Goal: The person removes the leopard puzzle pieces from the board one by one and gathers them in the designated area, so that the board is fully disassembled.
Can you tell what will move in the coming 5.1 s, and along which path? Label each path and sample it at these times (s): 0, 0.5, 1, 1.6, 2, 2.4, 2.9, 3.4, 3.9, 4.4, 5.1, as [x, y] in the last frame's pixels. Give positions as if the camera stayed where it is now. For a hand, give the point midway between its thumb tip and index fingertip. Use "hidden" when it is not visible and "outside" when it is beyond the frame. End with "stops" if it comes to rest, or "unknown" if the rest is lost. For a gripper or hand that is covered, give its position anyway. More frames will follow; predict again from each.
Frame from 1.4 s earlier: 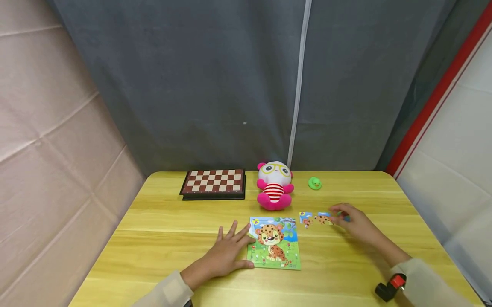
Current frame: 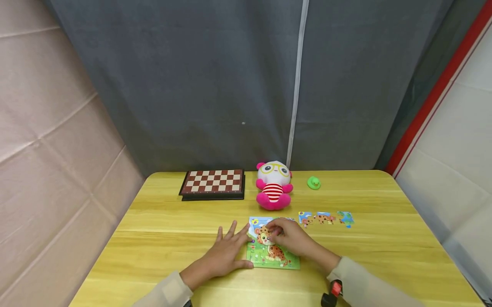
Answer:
puzzle piece with flowers and leopard cheek: [257, 240] [257, 240] [257, 240] [258, 239] [258, 239] [257, 239] [257, 240] [258, 239] [258, 239] [268, 238] [288, 237]
right hand: [267, 236] [260, 240] [259, 245] [259, 243] [259, 242] [260, 239] [260, 237] [261, 235] [263, 235] [274, 234] [291, 233]

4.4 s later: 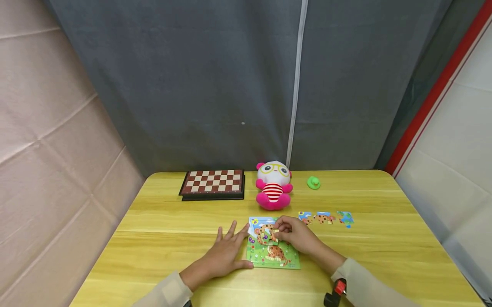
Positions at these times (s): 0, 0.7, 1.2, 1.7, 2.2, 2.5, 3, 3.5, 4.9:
puzzle piece with flowers and leopard cheek: [268, 238] [287, 237] [303, 237] [307, 236] [307, 237] [307, 238] [307, 239] [307, 238] [311, 238]
right hand: [274, 234] [291, 233] [305, 232] [311, 233] [310, 235] [310, 235] [310, 236] [310, 236] [301, 231]

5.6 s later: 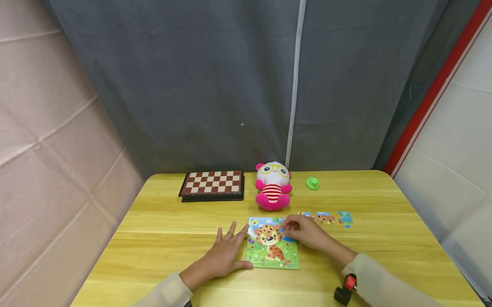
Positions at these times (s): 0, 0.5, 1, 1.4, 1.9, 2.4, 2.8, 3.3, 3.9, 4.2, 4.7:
puzzle piece with leopard nose: [271, 240] [271, 240] [271, 240] [271, 240] [271, 240] [271, 239] [271, 239] [273, 236] [285, 232] [294, 231] [310, 230]
right hand: [283, 233] [273, 237] [268, 240] [268, 241] [269, 242] [269, 242] [270, 238] [273, 233] [285, 229] [293, 228] [311, 227]

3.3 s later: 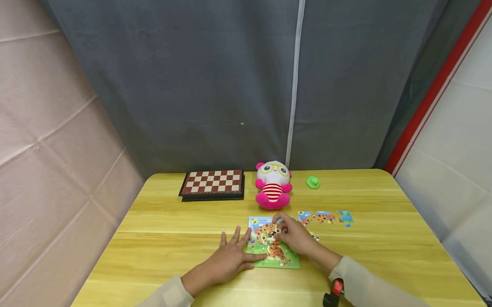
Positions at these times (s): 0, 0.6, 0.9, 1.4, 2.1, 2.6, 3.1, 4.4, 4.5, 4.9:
puzzle piece with leopard nose: [274, 235] [285, 232] [294, 231] [311, 229] [327, 230] [327, 236] stops
right hand: [274, 232] [285, 229] [293, 227] [311, 226] [327, 230] [327, 231] [327, 231] [312, 230] [308, 230] [295, 234]

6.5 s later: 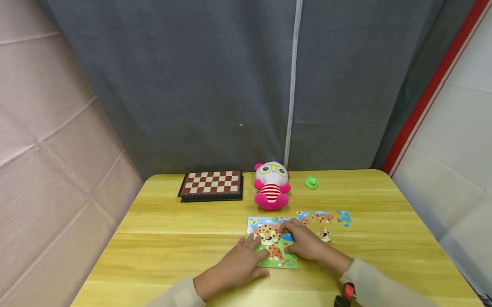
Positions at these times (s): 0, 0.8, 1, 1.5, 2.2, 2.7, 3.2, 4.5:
puzzle piece with blue pond and grass: [288, 239] [287, 239] [287, 239] [290, 236] [304, 236] [324, 234] [342, 234] [347, 237]
left hand: [272, 267] [281, 275] stops
right hand: [281, 245] [282, 243] [282, 241] [285, 238] [302, 235] [321, 232] [340, 233] [347, 237]

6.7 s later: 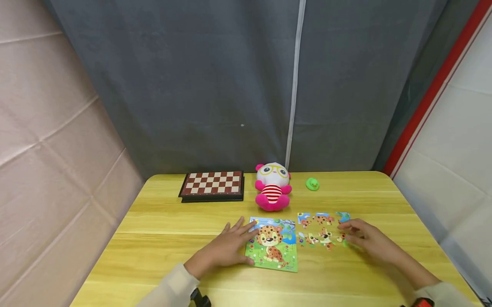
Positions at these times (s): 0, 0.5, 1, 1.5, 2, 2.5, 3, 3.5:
right hand: [343, 234] [322, 238] [296, 242] [269, 248] [257, 252] stops

